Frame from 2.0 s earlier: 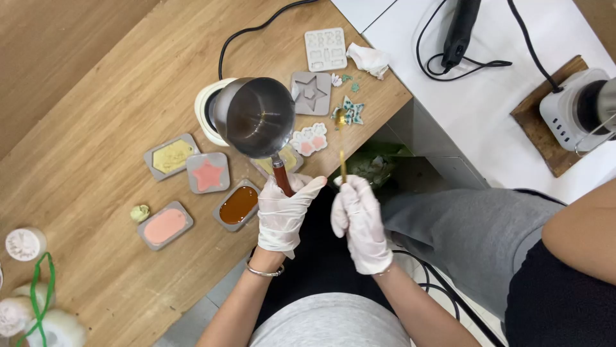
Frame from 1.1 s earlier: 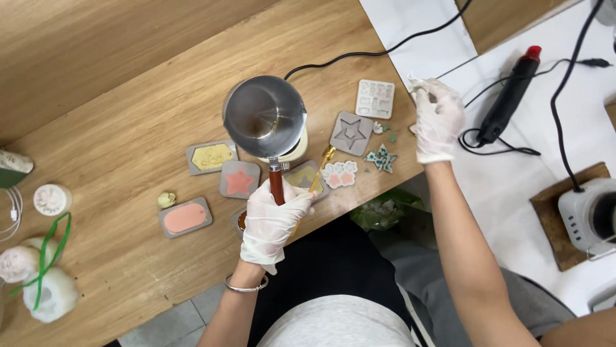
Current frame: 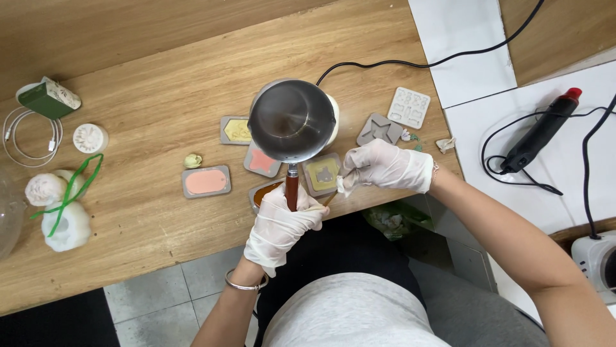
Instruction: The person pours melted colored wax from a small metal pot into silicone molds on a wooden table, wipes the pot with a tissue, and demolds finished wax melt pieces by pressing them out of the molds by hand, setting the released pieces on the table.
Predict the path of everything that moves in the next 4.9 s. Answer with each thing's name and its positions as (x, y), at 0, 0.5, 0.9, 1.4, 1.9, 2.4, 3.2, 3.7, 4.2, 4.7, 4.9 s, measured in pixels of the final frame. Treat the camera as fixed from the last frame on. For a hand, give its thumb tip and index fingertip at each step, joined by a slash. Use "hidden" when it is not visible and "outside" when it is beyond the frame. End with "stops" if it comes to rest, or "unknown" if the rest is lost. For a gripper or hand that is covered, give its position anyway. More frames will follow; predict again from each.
small metal pot with wooden handle: (292, 121) (280, 100) (340, 101) (378, 121) (361, 132) (347, 133) (365, 150) (356, 135) (350, 128) (345, 128) (318, 109)
long gold spoon: (330, 199) (336, 168) (369, 177) (389, 185) (412, 151) (433, 120) stops
large crumpled white tissue: (346, 183) (401, 126) (401, 143) (412, 168) (453, 122) (385, 107) (398, 116) (405, 120) (417, 152) (355, 109) (358, 95)
left hand: (326, 210)/(305, 211) (333, 180)/(318, 186) (368, 185)/(351, 184) (391, 191)/(377, 189) (377, 195)/(362, 200) (368, 191)/(356, 196) (358, 208)/(349, 209) (360, 187)/(355, 199) (354, 182)/(347, 197) (343, 169)/(344, 201) (311, 138)/(317, 171)
right hand: (347, 182)/(341, 183) (399, 123)/(396, 130) (387, 143)/(380, 157) (394, 175)/(386, 188) (439, 119)/(446, 135) (367, 131)/(363, 119) (358, 164)/(354, 160) (415, 141)/(398, 123) (426, 154)/(422, 145) (351, 131)/(359, 117) (361, 120)/(373, 104)

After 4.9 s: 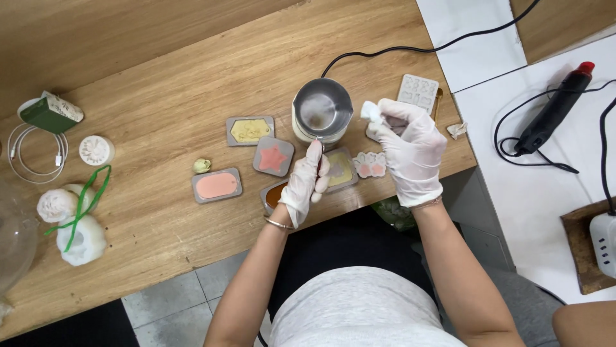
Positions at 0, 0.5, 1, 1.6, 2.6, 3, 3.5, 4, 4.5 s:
small metal pot with wooden handle: (322, 109) (328, 114) (327, 122) (326, 122) (326, 131) (315, 144) (321, 143) (322, 123) (327, 117)
large crumpled white tissue: (372, 114) (379, 113) (364, 108) (362, 106) (317, 129) (322, 134) (325, 138) (328, 111) (326, 116)
left hand: (315, 140)/(322, 173) (317, 143)/(328, 172) (324, 157)/(331, 172) (325, 159)/(329, 171) (329, 166)/(328, 170) (326, 173)/(328, 176) (332, 180)/(331, 181) (330, 159)/(326, 167) (340, 157)/(329, 162)
right hand: (369, 123)/(382, 106) (379, 122)/(391, 105) (367, 119)/(377, 101) (364, 115)/(376, 100) (330, 121)/(329, 121) (339, 149)/(333, 144) (341, 147)/(339, 146) (347, 135)/(343, 128) (348, 134)/(338, 131)

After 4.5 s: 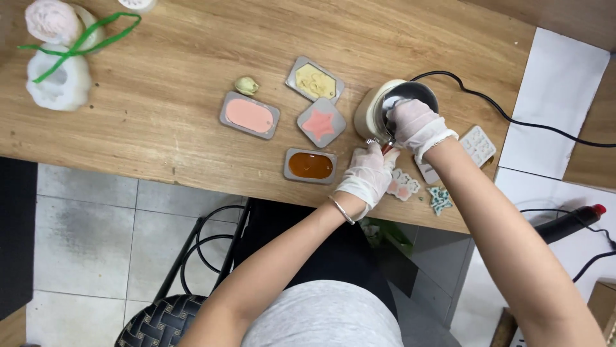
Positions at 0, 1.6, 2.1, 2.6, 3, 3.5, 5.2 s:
left hand: (397, 152)/(375, 149) (114, 330)/(123, 336) outside outside outside unknown
right hand: (400, 133)/(392, 124) (178, 222)/(165, 226) (75, 308)/(67, 296) outside outside outside outside

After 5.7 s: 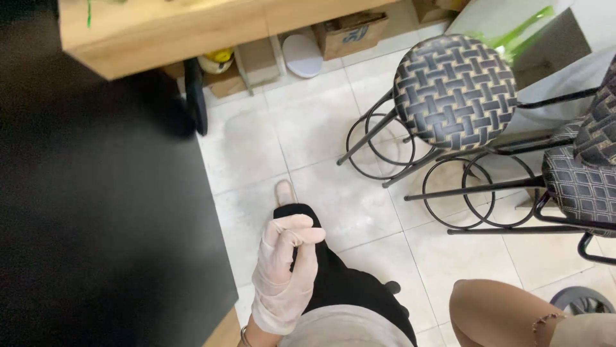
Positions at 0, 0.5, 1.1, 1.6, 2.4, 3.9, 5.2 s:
left hand: (309, 235)/(315, 232) (349, 54)/(358, 49) outside outside outside outside outside

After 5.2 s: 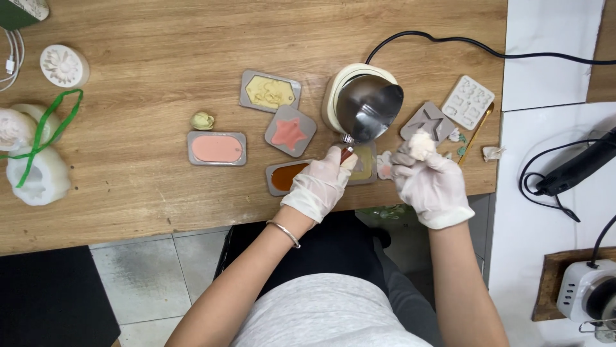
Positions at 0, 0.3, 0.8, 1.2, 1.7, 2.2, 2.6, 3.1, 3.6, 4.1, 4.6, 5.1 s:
small metal pot with wooden handle: (369, 108) (358, 93) (374, 107) (385, 104) (391, 120) (395, 123) (387, 125) (393, 116) (394, 131) (391, 131) (371, 120) (383, 129)
large crumpled white tissue: (421, 146) (473, 150) (469, 152) (460, 155) (411, 148) hidden hidden hidden hidden (513, 193) (486, 177) (362, 125)
left hand: (353, 160)/(339, 157) (345, 142)/(347, 155) (348, 142)/(348, 174) (342, 149)/(341, 188) (360, 167)/(351, 186) (361, 181)/(360, 191) (359, 174)/(359, 189) (367, 168)/(362, 182) (372, 186)/(368, 198) (364, 177)/(355, 201) (345, 171)/(335, 199) (364, 185)/(361, 200)
right hand: (423, 154)/(411, 141) (472, 157)/(467, 147) (475, 155)/(467, 150) (464, 158)/(458, 153) (410, 142)/(413, 137) (353, 132)/(365, 130) (357, 141)/(365, 140) (386, 131)/(385, 120) (362, 135)/(362, 130) (505, 203)/(497, 205) (487, 178)/(489, 174) (357, 125)/(358, 117)

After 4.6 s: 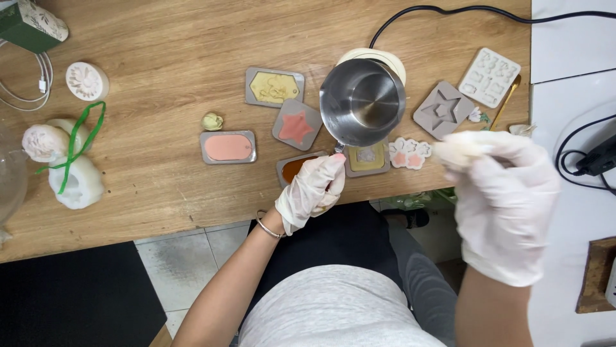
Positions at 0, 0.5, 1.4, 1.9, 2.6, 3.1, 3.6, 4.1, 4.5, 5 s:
small metal pot with wooden handle: (362, 102) (380, 111) (374, 98) (363, 95) (364, 82) (380, 99) (380, 99) (380, 99) (380, 99) hidden
large crumpled white tissue: (456, 152) (348, 108) (543, 124) (513, 141) (541, 222) (476, 302) hidden hidden hidden hidden
left hand: (340, 158)/(333, 186) (362, 171)/(362, 187) (349, 144)/(336, 182) (363, 151)/(352, 164) (362, 166)/(341, 137) (330, 187)/(322, 168) (317, 215)/(308, 198) (283, 254)/(267, 238) (140, 313)/(132, 308) outside
right hand: (478, 154)/(479, 149) (347, 109)/(347, 100) (550, 133)/(543, 128) (520, 152)/(520, 132) (541, 236)/(554, 223) (483, 312)/(486, 307) (445, 257)/(440, 251) (448, 231)/(436, 224) (249, 252)/(237, 240) (85, 277)/(94, 273)

